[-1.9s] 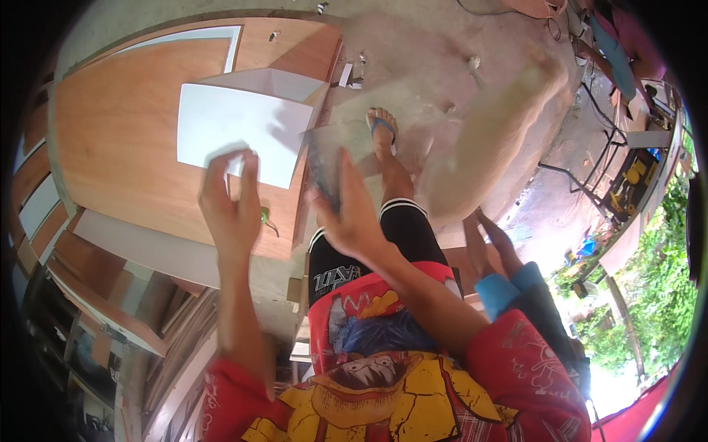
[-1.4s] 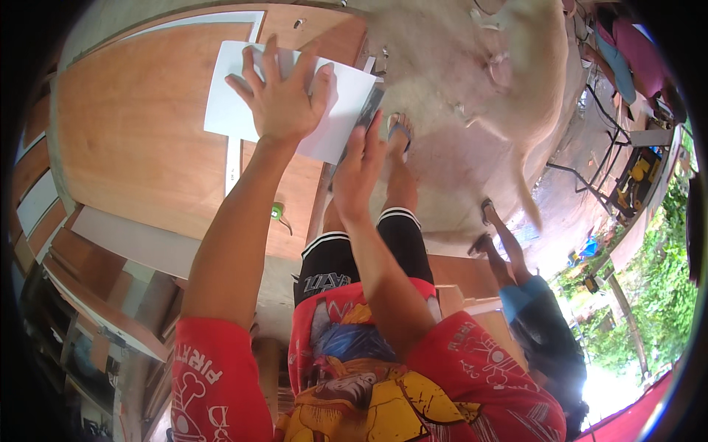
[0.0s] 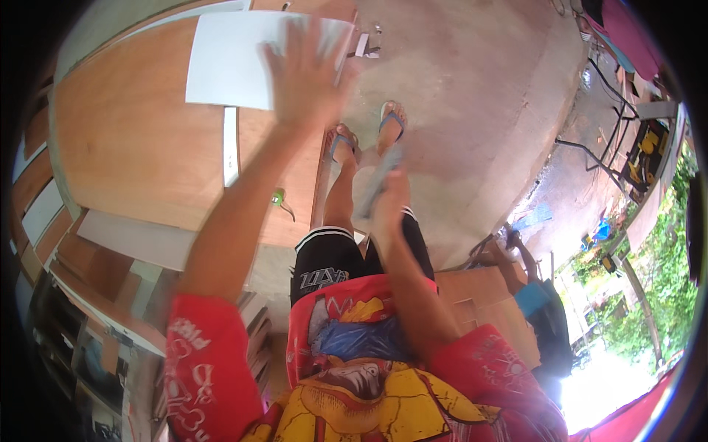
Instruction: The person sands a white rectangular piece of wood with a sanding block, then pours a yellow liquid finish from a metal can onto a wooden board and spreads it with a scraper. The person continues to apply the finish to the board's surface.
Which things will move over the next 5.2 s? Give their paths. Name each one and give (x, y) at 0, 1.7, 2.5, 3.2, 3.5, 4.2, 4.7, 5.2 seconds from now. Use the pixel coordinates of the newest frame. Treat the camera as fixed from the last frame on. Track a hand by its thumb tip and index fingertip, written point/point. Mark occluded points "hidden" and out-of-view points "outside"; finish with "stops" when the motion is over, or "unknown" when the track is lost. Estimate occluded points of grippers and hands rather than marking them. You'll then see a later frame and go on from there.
plywood drawer box with white lining: (265, 64) (279, 70) (262, 88) (268, 172) (257, 173) (285, 155) (298, 162) (158, 322)
gray sanding block: (378, 182) (535, 110) (340, 43) (385, 91) (328, 30) (274, 19) stops
left hand: (356, 64)/(351, 28) (220, 90)/(186, 91) (233, 91)/(197, 135) (253, 215)/(238, 214) (252, 212)/(239, 214) (255, 239)/(257, 225) (288, 256)/(293, 239) (239, 381)/(205, 358)
right hand: (397, 171)/(394, 157) (515, 97)/(517, 103) (308, 61)/(310, 59) (370, 106)/(370, 95) (329, 49)/(324, 30) (241, 86)/(252, 90) (285, 103)/(287, 101) (244, 351)/(183, 306)

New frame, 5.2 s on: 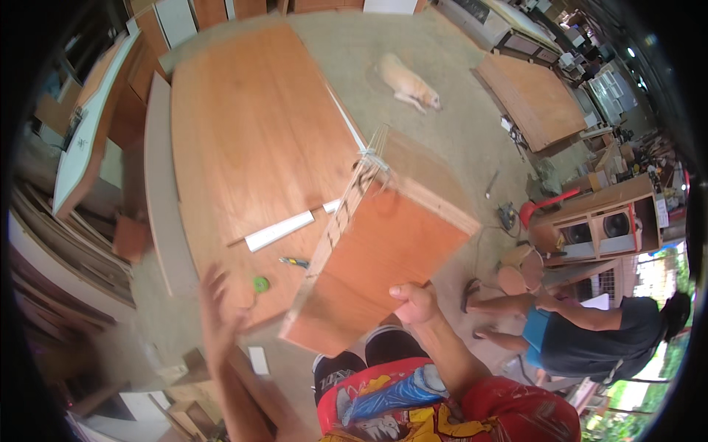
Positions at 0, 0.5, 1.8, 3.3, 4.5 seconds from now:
plywood drawer box with white lining: (382, 243) (447, 278) (479, 380) (247, 413) (186, 344)
left hand: (245, 316)/(217, 275) (399, 261)/(417, 245) (493, 363)/(472, 341) outside/(240, 423) (170, 368)/(174, 361)
right hand: (395, 289)/(387, 255) (475, 333)/(478, 299) (492, 412)/(497, 396) outside (181, 371)/(195, 361)

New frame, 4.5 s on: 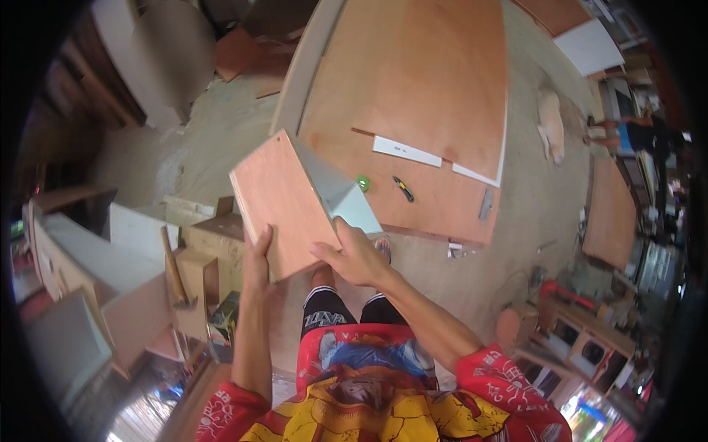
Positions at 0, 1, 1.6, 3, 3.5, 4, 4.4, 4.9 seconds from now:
plywood drawer box with white lining: (297, 204) (327, 154) stops
dark flat scraper: hidden hidden hidden (215, 383) (410, 312) (436, 369) (473, 328) (472, 317)
metal can with red cap: (225, 323) (225, 323) (225, 323) (225, 323) (225, 323) (225, 323) (228, 273) (246, 179)
left hand: (269, 227)/(265, 215) (323, 136)/(305, 111) (360, 205)/(364, 196) (253, 362)/(257, 357) (226, 317)/(215, 312) (264, 282)/(247, 264) (367, 269)/(351, 239) (284, 257)/(232, 225)
right hand: (313, 245)/(330, 238) (332, 187)/(338, 175) (380, 154)/(397, 135) (268, 354)/(269, 346) (410, 286)/(422, 279) (431, 345)/(430, 348) (443, 307)/(445, 307) (455, 309)/(455, 307)

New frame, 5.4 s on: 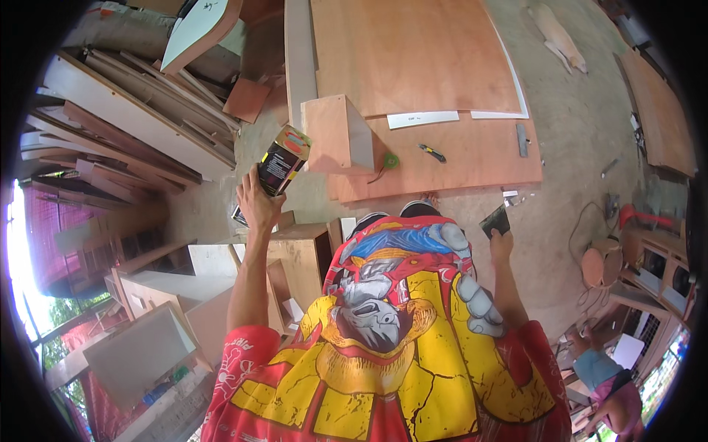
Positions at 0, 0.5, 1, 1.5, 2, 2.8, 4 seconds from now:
dark flat scraper: (494, 222) (498, 267) (502, 249) (499, 253) (430, 153) (326, 106) (318, 106)
metal can with red cap: (274, 171) (256, 160) (248, 159) (249, 159) (280, 179) (291, 183) (366, 211)
left hand: (278, 196)/(256, 164) (257, 182)/(250, 144) (248, 178)/(245, 142) (252, 181)/(240, 147) (285, 204)/(255, 193) (289, 203)/(258, 199) (343, 234)/(318, 228)
right hand: (494, 230)/(497, 227) (493, 270)/(495, 268) (498, 253)/(499, 250) (497, 256)/(498, 254) (434, 166)/(437, 160) (329, 110)/(334, 107) (319, 99)/(316, 98)

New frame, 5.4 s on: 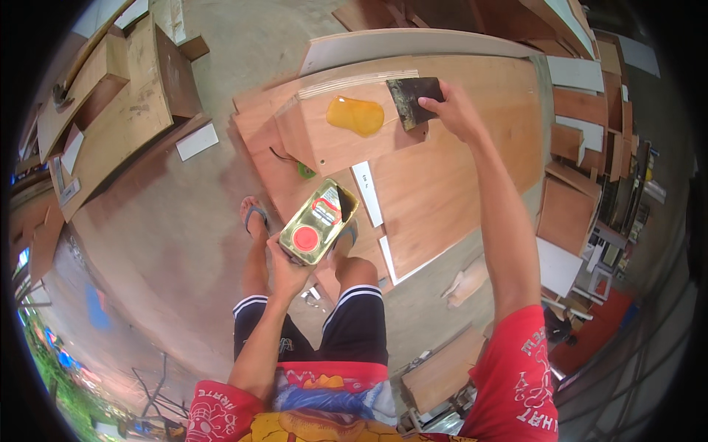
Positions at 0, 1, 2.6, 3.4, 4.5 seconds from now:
dark flat scraper: (415, 101) (372, 89) (390, 132) (335, 60) (376, 81)
metal can with red cap: (319, 222) (339, 203) (344, 197) (348, 194) (350, 192)
left hand: (321, 254)/(286, 233) (355, 225)/(316, 216) (369, 216)/(334, 222) (369, 215)/(335, 219) (369, 210)/(343, 207)
right hand: (420, 99)/(421, 88) (379, 77)/(364, 67) (410, 129)/(405, 132) (336, 54)/(316, 32) (376, 76)/(374, 61)

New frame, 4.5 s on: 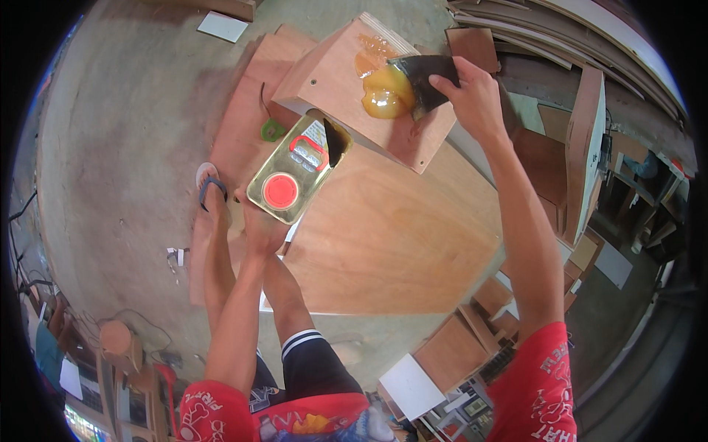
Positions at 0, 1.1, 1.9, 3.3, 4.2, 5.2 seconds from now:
dark flat scraper: (426, 82) (414, 88) (410, 101) (387, 141) (381, 161) (409, 116)
left hand: (301, 200)/(278, 175) (303, 198)/(262, 171) (305, 199)/(262, 170) (311, 189)/(269, 171) (316, 195)/(272, 174) (325, 196)/(273, 175)
right hand: (432, 77)/(440, 66) (417, 80)/(420, 65) (418, 96)/(422, 84) (392, 150)/(404, 155) (381, 176)/(392, 190) (420, 116)/(436, 106)

